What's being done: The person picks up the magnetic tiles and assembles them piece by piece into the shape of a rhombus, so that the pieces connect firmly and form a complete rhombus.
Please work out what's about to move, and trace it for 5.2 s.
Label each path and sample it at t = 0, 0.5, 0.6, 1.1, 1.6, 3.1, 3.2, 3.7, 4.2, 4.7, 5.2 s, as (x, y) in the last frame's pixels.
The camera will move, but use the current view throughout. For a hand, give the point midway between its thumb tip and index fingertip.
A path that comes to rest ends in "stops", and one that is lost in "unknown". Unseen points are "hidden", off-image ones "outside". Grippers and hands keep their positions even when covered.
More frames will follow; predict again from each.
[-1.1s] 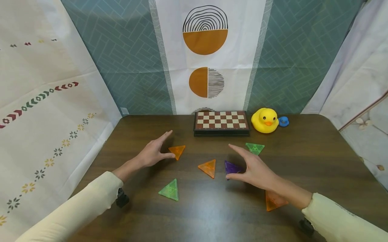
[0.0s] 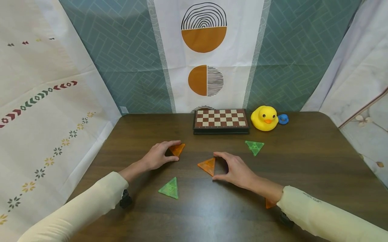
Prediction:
orange triangular magnetic tile: (177, 149) (177, 149) (177, 149) (175, 149) (175, 149) (181, 146) (184, 146) (195, 147) (202, 152) (203, 153) (205, 157)
left hand: (178, 151) (178, 151) (178, 151) (177, 151) (176, 150) (177, 145) (179, 144) (191, 145) (198, 150) (199, 151) (201, 154)

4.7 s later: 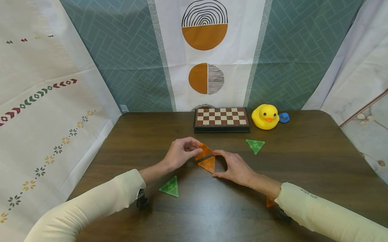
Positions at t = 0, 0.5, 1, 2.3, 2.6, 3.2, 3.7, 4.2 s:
left hand: (199, 149) (201, 153) (201, 155) (189, 150) (186, 155) (176, 170) (172, 182) (171, 185)

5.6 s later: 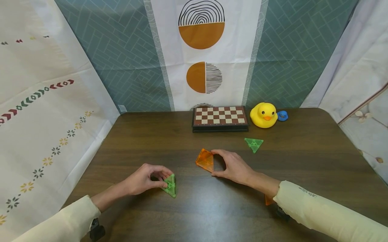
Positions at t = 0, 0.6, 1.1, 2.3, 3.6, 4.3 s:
green triangular magnetic tile: (170, 185) (173, 185) (182, 177) (203, 164) stops
left hand: (168, 182) (168, 182) (178, 174) (198, 163) stops

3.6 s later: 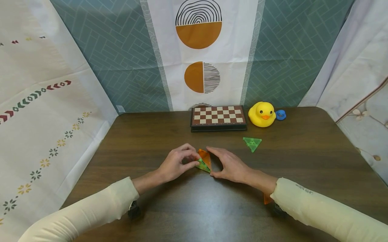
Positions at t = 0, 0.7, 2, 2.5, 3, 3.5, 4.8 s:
left hand: (197, 164) (199, 162) (197, 159) (196, 163) (197, 162) (197, 161) (216, 148)
right hand: (207, 161) (205, 163) (206, 163) (207, 163) (208, 163) (208, 163) (242, 144)

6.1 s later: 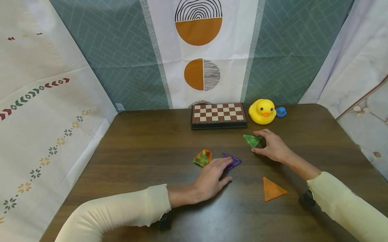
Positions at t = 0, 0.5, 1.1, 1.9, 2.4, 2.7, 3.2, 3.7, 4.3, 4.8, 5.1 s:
green triangular magnetic tile: (253, 141) (254, 140) (254, 139) (250, 140) (246, 142) (241, 145) (237, 148) (234, 151) stops
right hand: (251, 141) (251, 142) (253, 140) (253, 140) (250, 143) (246, 146) (242, 151) (239, 155) (237, 154) stops

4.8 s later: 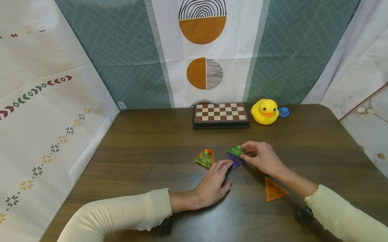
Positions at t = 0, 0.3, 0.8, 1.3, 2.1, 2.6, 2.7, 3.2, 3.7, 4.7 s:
orange triangular magnetic tile: (274, 191) (274, 191) (274, 191) (274, 191) (274, 190) (273, 188) (273, 187) (268, 182) (267, 180) (248, 166)
right hand: (239, 154) (240, 152) (250, 155) (259, 172) (269, 187) (268, 185) (267, 184) (266, 179) (267, 175) (250, 163)

